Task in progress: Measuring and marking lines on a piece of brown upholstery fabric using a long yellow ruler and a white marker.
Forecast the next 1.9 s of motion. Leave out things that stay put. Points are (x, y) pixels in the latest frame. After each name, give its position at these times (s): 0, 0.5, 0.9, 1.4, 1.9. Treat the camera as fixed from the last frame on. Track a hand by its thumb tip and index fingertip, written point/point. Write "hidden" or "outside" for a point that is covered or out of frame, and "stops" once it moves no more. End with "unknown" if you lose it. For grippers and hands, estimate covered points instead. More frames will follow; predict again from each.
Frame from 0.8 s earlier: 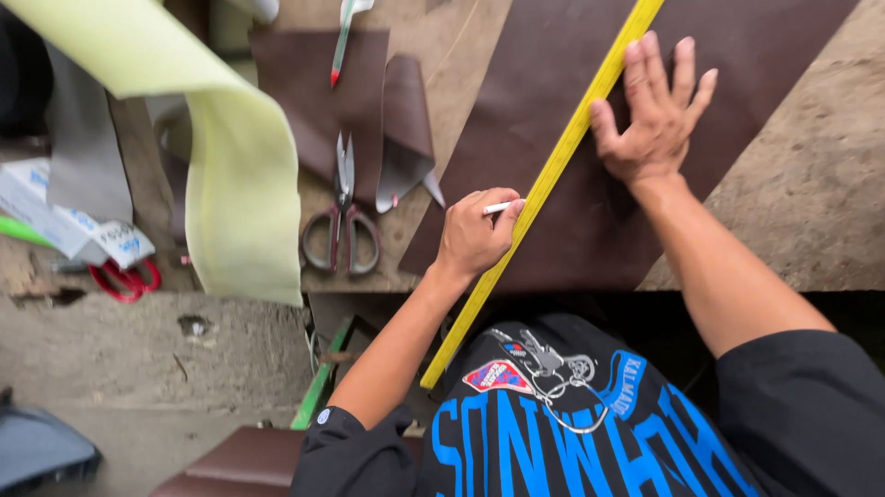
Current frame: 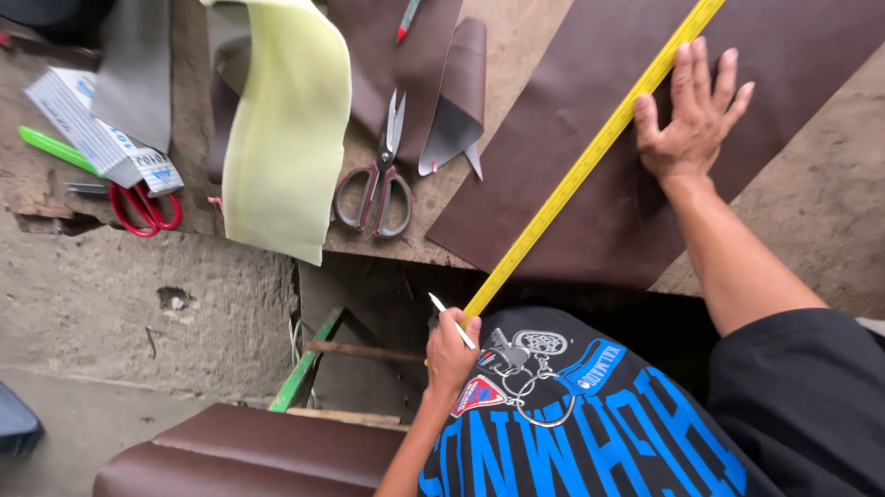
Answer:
long yellow ruler: (595, 152) (590, 18) outside outside outside
white marker: (452, 322) (426, 309) (442, 91) outside (375, 30)
long piece of brown upholstery fabric: (643, 138) (643, 138) (775, 10) (726, 82) (673, 142)
left hand: (476, 321)/(461, 318) (461, 299)/(443, 313) (474, 98)/(470, 89) (416, 7)/outside (387, 219)/(361, 185)
right hand: (640, 96)/(685, 46) (691, 203)/(781, 178) (706, 191)/(783, 168) (697, 294)/(700, 304) (574, 285)/(564, 278)

